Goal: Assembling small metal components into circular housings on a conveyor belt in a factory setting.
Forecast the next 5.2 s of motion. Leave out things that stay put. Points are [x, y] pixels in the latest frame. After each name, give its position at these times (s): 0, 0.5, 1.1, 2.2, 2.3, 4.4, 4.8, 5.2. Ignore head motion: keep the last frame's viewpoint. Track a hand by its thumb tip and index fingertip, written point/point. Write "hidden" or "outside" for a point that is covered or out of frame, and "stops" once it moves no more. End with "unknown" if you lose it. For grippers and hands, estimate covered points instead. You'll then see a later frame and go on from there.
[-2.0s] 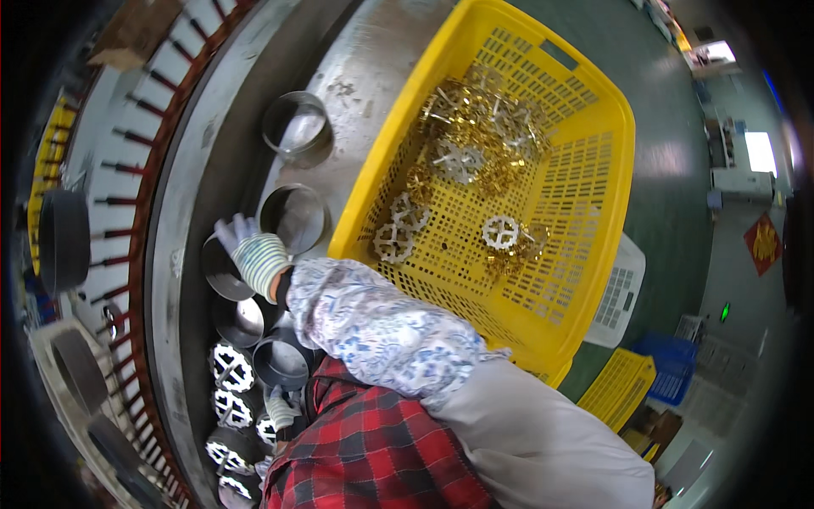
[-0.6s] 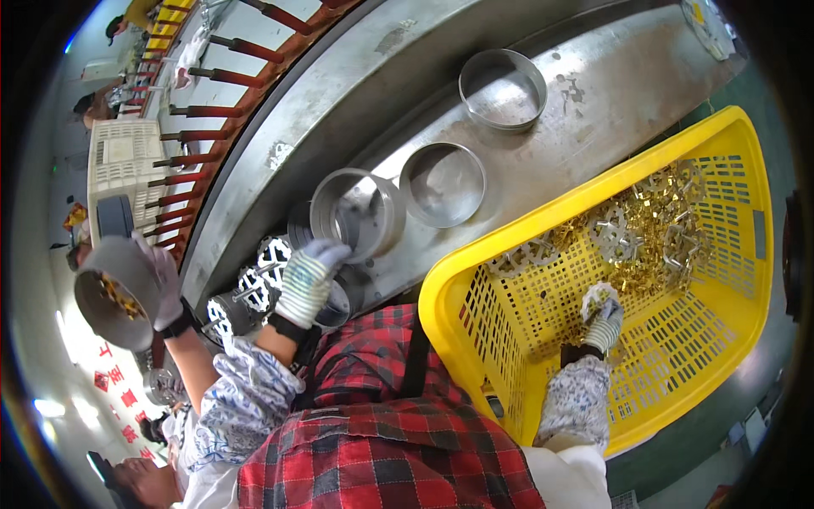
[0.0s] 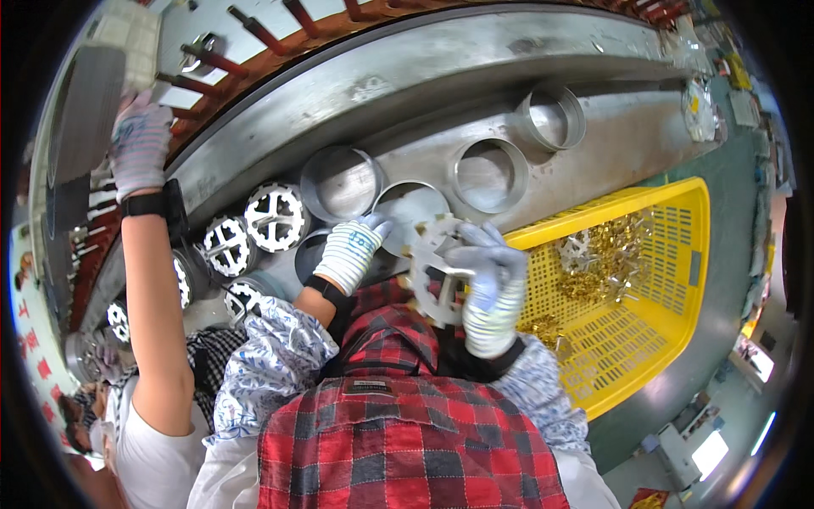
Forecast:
grey metal ring housing: [411, 216] [427, 213] [430, 213] [434, 215] [431, 215] [207, 285] stops
notched metal wheel insert with gold clips: [440, 270] [404, 213] [412, 212] [422, 214] [419, 214] [197, 301] [197, 301] hidden
left hand: [372, 247]/[383, 228] [395, 239]/[384, 211] [397, 235]/[388, 205] [399, 232]/[394, 201] [398, 232]/[393, 202] [283, 319]/[263, 293] [305, 286]/[301, 275] [291, 283]/[297, 270]
right hand: [476, 259]/[486, 254] [411, 212]/[420, 206] [418, 208]/[424, 191] [426, 209]/[430, 197] [425, 210]/[428, 197] [516, 244]/[516, 234] [572, 238]/[577, 238] [463, 296]/[458, 259]

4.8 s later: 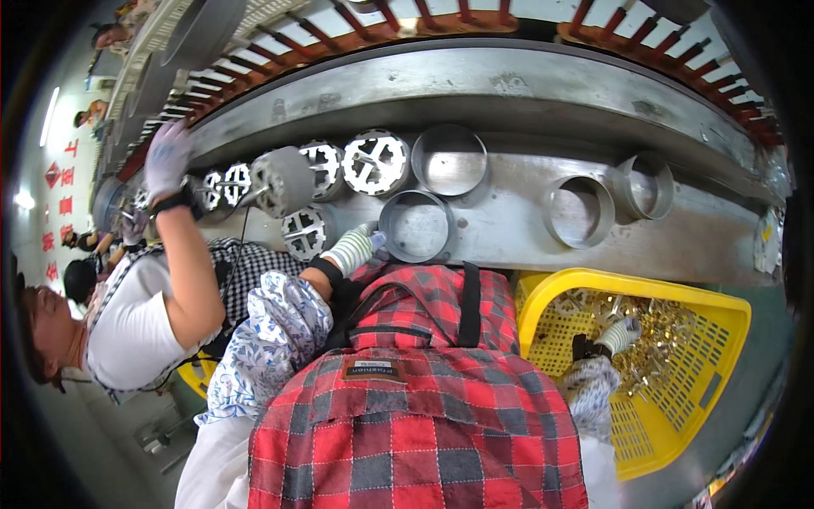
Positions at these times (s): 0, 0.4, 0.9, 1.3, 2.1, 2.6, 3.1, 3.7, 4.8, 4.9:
dark blue-grey ring housing: [416, 227] [416, 227] [436, 228] [448, 238] [452, 254] [450, 256] [451, 253] [437, 269] [450, 240] [458, 245]
notched metal wheel insert with gold clips: hidden [553, 306] [474, 262] [481, 269] [469, 282] [464, 281] [463, 275] [448, 289] [507, 254] [515, 271]
left hand: [380, 238]/[377, 227] [383, 217]/[390, 212] [398, 247]/[404, 238] [407, 236]/[403, 227] [414, 239]/[411, 221] [414, 261]/[407, 219] [408, 246]/[404, 214] [408, 223]/[421, 204] [394, 184]/[409, 188] [403, 191]/[414, 191]
right hand: [630, 313]/[633, 316] [580, 287]/[579, 256] [443, 216]/[452, 208] [454, 213]/[464, 212] [460, 222]/[468, 225] [450, 222]/[459, 218] [443, 229]/[444, 211] [401, 251]/[413, 244] [434, 231]/[445, 224] [445, 235]/[454, 230]

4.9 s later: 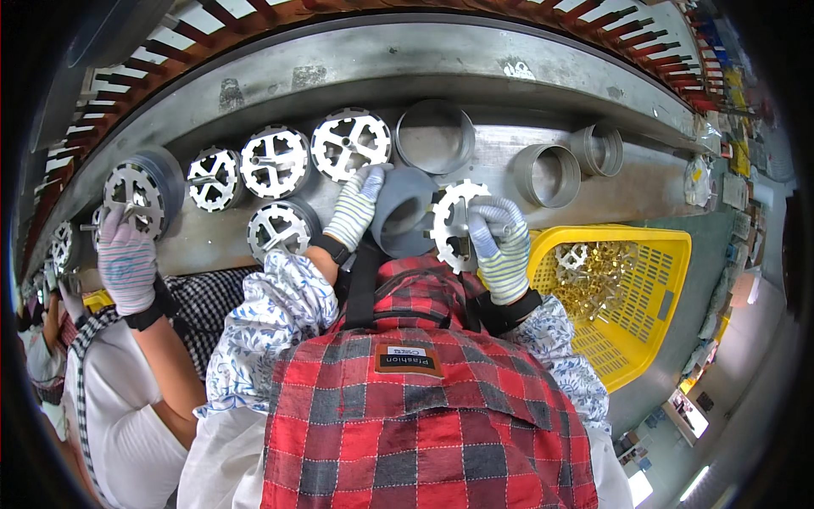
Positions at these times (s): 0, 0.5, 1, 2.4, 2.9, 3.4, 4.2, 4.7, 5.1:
dark blue-grey ring housing: [404, 211] [403, 210] [401, 213] [363, 179] [311, 147] stops
grey metal ring housing: [434, 137] [434, 137] [434, 137] [434, 137] [434, 137] [434, 137] [430, 208] [407, 210] [412, 210]
notched metal wheel insert with gold clips: [463, 227] [420, 222] [401, 217] [357, 186] [300, 146] stops
notched metal wheel insert with gold clips: hidden hidden hidden hidden hidden hidden [614, 267] [422, 217] [425, 216]
left hand: [374, 172]/[381, 169] [366, 205]/[364, 195] [377, 220]/[366, 195] [348, 215]/[337, 176] [223, 135]/[234, 121] [365, 213]/[357, 206] [386, 223]/[377, 214] [398, 234]/[374, 207] [403, 227]/[380, 199]
right hand: [462, 218]/[466, 212] [414, 230]/[423, 219] [393, 220]/[404, 212] [351, 229]/[354, 203] [639, 248]/[634, 242] [519, 249]/[524, 240] [645, 266]/[624, 243] [422, 219]/[434, 208] [417, 219]/[430, 208]

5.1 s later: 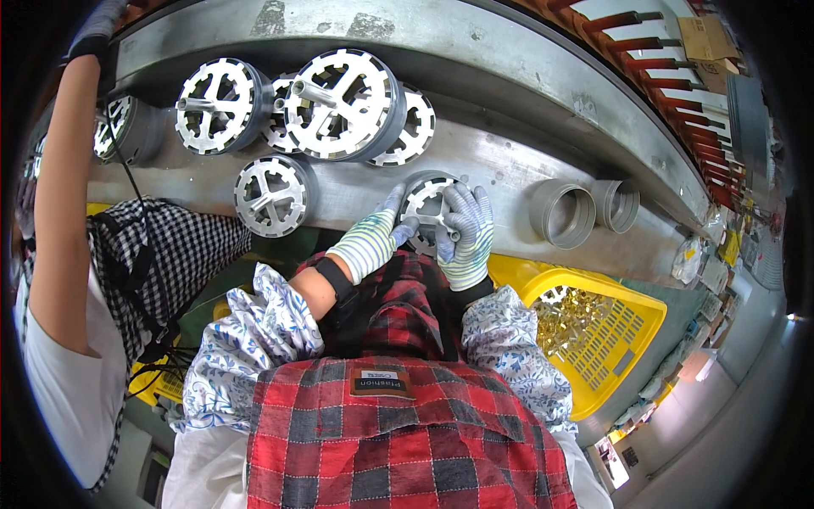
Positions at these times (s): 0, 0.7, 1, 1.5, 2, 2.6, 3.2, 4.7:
grey metal ring housing: [432, 213] [433, 210] [430, 209] [426, 207] [424, 206] [320, 194] [345, 193] [345, 193]
grey metal ring housing: [562, 214] [562, 214] [562, 214] [562, 214] [562, 214] [562, 214] [562, 214] [453, 185]
notched metal wheel insert with gold clips: [434, 216] [429, 214] [427, 213] [426, 210] [421, 208] [307, 191] [344, 194] [344, 194]
left hand: [412, 223]/[394, 185] [411, 220]/[397, 181] [411, 218]/[396, 180] [409, 215]/[393, 178] [404, 211]/[391, 176] [288, 217]/[297, 214] [511, 233]/[528, 209] [431, 187]/[417, 158]
right hand: [434, 222]/[453, 216] [431, 222]/[448, 214] [428, 220]/[446, 214] [423, 215]/[447, 209] [423, 205]/[439, 201] [374, 227]/[378, 193] [468, 265]/[478, 259] [453, 178]/[465, 178]

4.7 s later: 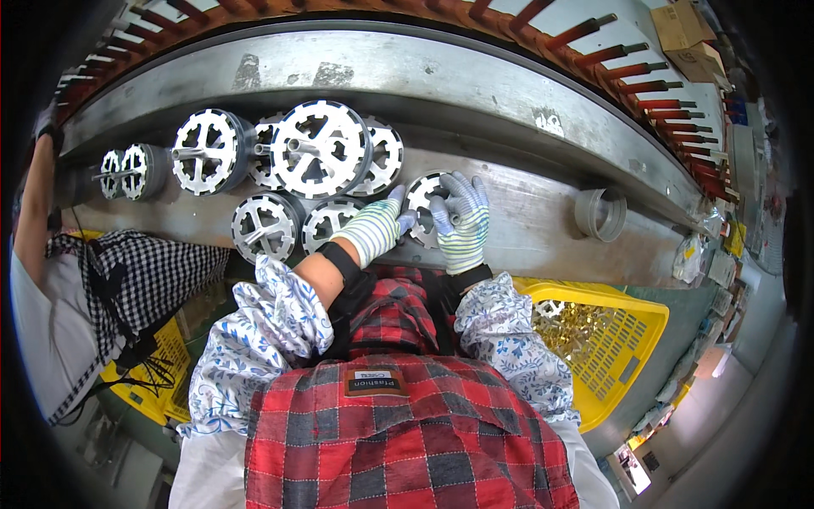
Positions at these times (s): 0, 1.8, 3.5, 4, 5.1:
grey metal ring housing: [435, 210] [439, 210] [443, 179] stops
grey metal ring housing: [600, 214] [600, 214] [472, 181] [480, 208] [506, 205]
notched metal wheel insert with gold clips: [435, 210] [439, 211] [447, 180] stops
notched metal wheel insert with gold clips: hidden hidden hidden [610, 337] [514, 204]
left hand: [413, 214]/[399, 187] [414, 208]/[402, 188] [469, 222]/[482, 220] [475, 233]/[486, 224] [495, 212]/[470, 190]
right hand: [431, 204]/[442, 203] [438, 204]/[443, 201] [539, 296]/[539, 292] [617, 333]/[628, 331] [525, 199]/[522, 198]

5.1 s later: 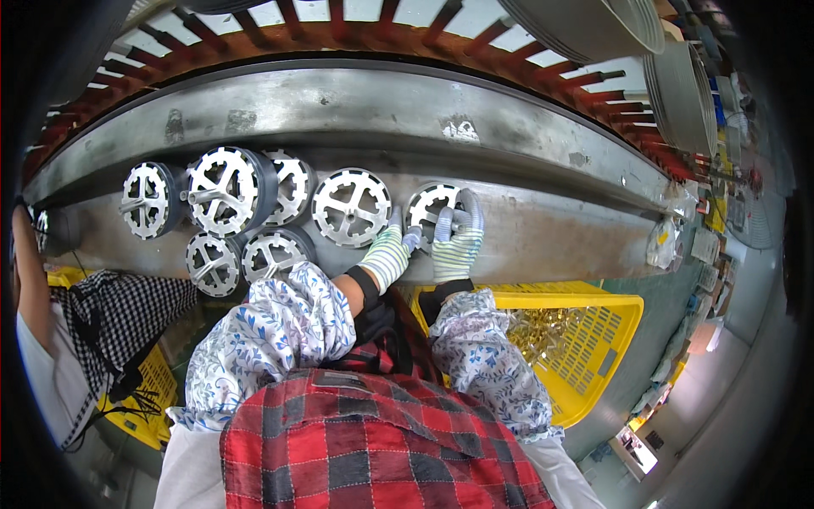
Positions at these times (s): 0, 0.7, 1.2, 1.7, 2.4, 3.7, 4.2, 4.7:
dark blue-grey ring housing: [233, 191] [233, 191] [233, 191] [233, 191] [234, 189] [210, 40] outside [152, 4]
grey metal ring housing: [351, 207] [351, 207] [351, 207] [351, 207] [351, 207] [347, 212] [465, 210] outside
grey metal ring housing: [439, 216] [450, 214] [537, 287] [487, 219] outside hidden hidden hidden
notched metal wheel insert with gold clips: [224, 191] [224, 191] [224, 191] [224, 191] [227, 191] [214, 42] outside [155, 8]
notched metal wheel insert with gold clips: [351, 207] [351, 207] [351, 207] [351, 207] [351, 207] [346, 215] [479, 217] outside
notched metal wheel insert with gold clips: [438, 218] [426, 212] [487, 247] [456, 200] outside hidden [104, 42] [104, 42]
left hand: [416, 229]/[394, 208] [396, 223]/[381, 202] [431, 266]/[426, 259] [373, 272]/[390, 241] [222, 191]/[219, 166] [219, 122]/[213, 85] [265, 23]/[268, 10] [188, 75]/[181, 54]
right hand: [445, 212]/[445, 210] [429, 208]/[440, 204] [509, 245]/[506, 232] [444, 214]/[439, 181] [426, 9]/outside [346, 225]/[358, 214] [515, 227]/[482, 217] [314, 8]/outside

